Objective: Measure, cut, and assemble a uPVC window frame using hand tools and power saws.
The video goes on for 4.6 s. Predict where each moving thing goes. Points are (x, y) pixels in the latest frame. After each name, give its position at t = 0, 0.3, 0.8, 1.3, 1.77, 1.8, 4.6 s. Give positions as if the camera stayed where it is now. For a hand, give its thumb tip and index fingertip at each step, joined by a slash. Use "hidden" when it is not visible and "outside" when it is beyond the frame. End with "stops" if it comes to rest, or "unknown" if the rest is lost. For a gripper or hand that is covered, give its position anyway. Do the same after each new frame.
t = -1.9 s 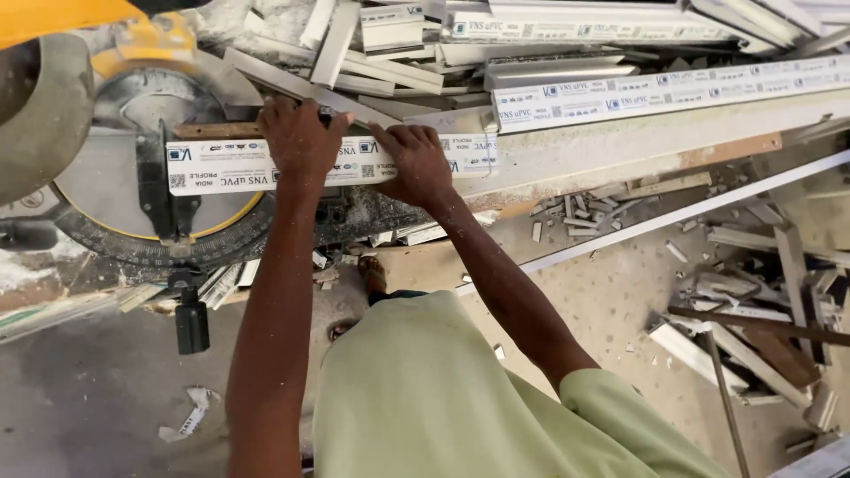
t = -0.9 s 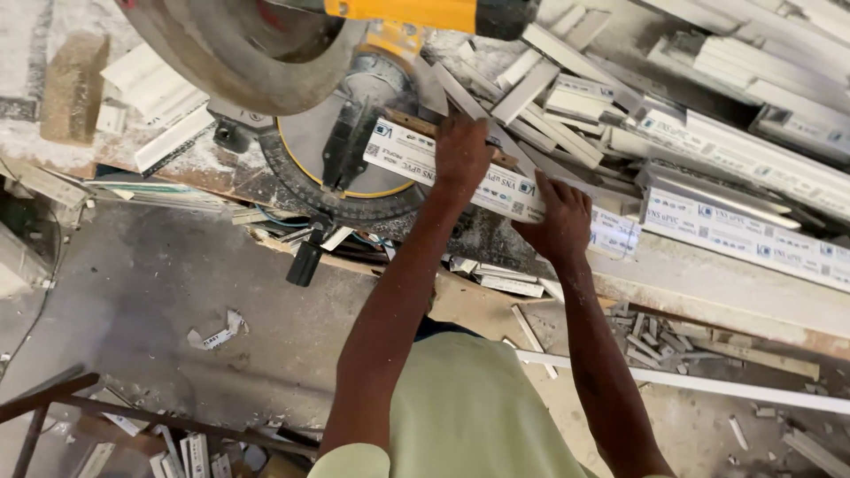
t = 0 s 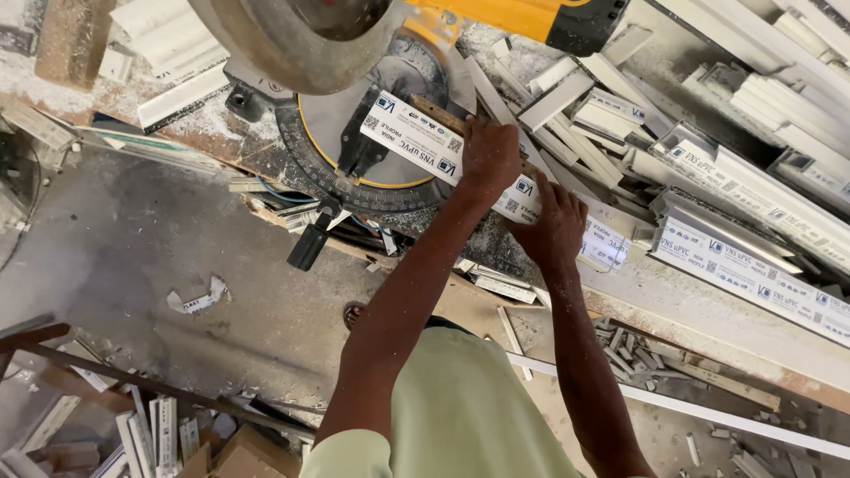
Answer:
yellow miter saw head with blade guard: (392, 13) (392, 13) (392, 13) (392, 13) (392, 13) (392, 13) (317, 82)
left hand: (531, 168)/(507, 148) (517, 161)/(509, 142) (500, 218)/(515, 142) (490, 208)/(523, 134) (493, 209)/(531, 137) (493, 209)/(531, 137) (495, 204)/(521, 163)
right hand: (504, 224)/(540, 171) (505, 223)/(544, 168) (500, 219)/(555, 159) (504, 218)/(558, 158) (502, 213)/(555, 154) (503, 212)/(555, 153) (387, 65)/(422, 45)

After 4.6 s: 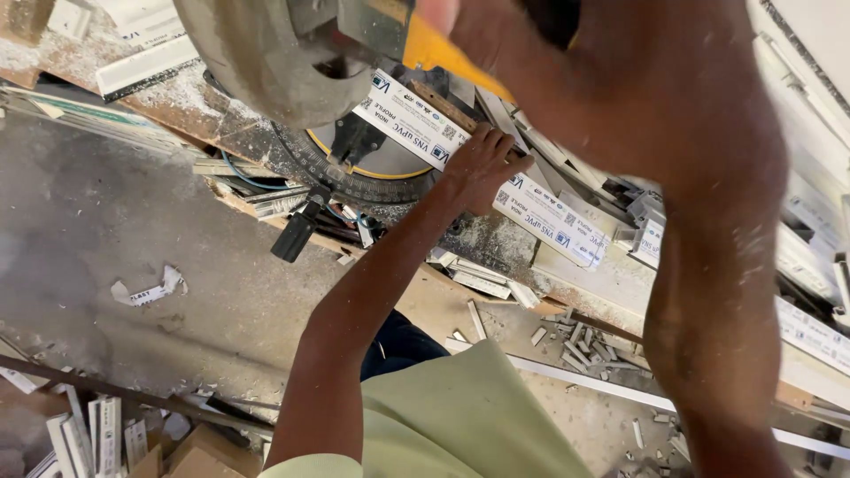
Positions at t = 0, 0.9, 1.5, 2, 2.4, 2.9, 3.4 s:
yellow miter saw head with blade guard: (372, 33) (344, 47) (376, 2) outside outside stops
left hand: (491, 194)/(521, 153) (486, 189)/(519, 163) (482, 195)/(527, 167) (482, 192)/(531, 170) (489, 189)/(517, 158) (486, 191)/(517, 175) (487, 188)/(524, 178)
right hand: (472, 16)/outside (429, 112)/(429, 30) unknown

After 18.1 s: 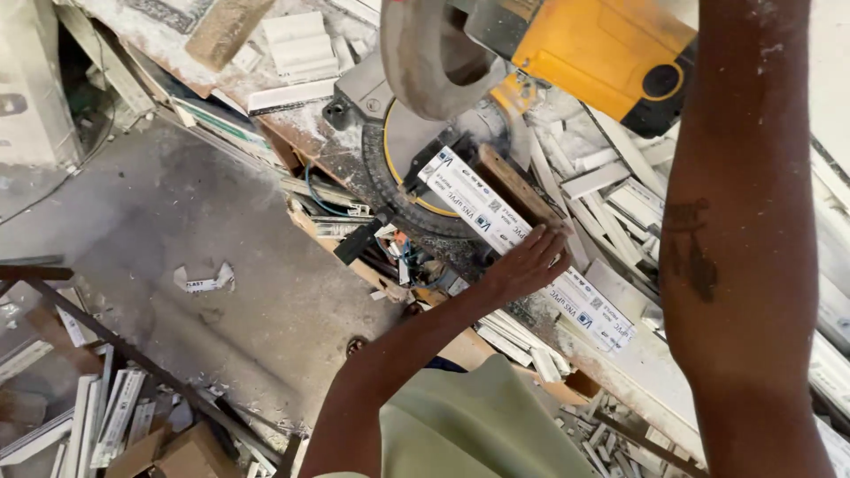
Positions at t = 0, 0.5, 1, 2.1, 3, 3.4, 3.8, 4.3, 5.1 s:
short white uPVC profile with printed film: (526, 250) (501, 304) (474, 347) (330, 384) outside outside outside outside outside
yellow miter saw head with blade guard: hidden hidden (626, 112) (412, 130) hidden hidden hidden hidden hidden
left hand: (555, 263)/(559, 251) (540, 318)/(552, 306) (518, 368)/(529, 351) (390, 421)/(384, 393) outside outside outside outside outside

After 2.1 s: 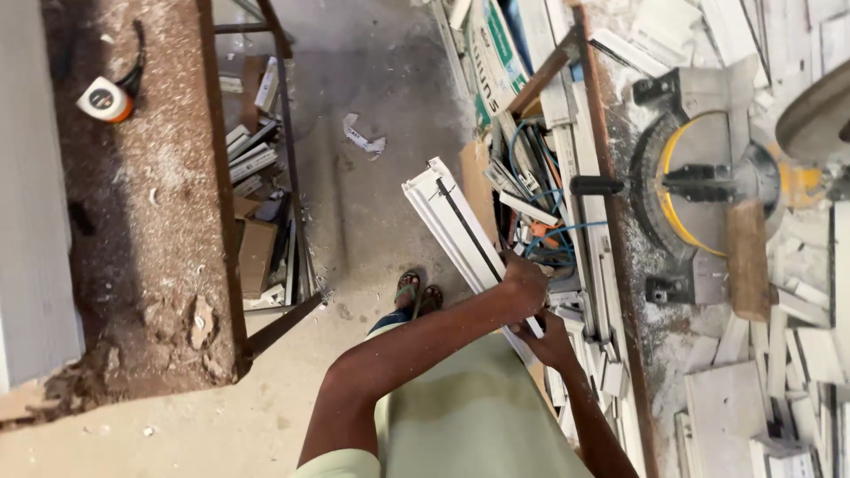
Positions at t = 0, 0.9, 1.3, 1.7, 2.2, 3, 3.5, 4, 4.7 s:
short white uPVC profile with printed film: (481, 259) (213, 286) (136, 309) (119, 320) (117, 319) (123, 317) (112, 322) (152, 291) (116, 454)
left hand: (523, 316)/(529, 296) (225, 272)/(240, 266) (132, 288)/(155, 293) (112, 280)/(154, 301) (163, 191)/(176, 189) (164, 199)/(176, 193) (162, 192)/(169, 187) (205, 194)/(216, 193) (268, 345)/(287, 352)
right hand: (513, 326)/(523, 308) (341, 220)/(337, 194) (195, 236)/(127, 197) (140, 144)/(108, 130) (140, 109)/(98, 110) (124, 118)/(75, 89) (131, 95)/(111, 81) (107, 116)/(95, 116) (168, 404)/(124, 402)

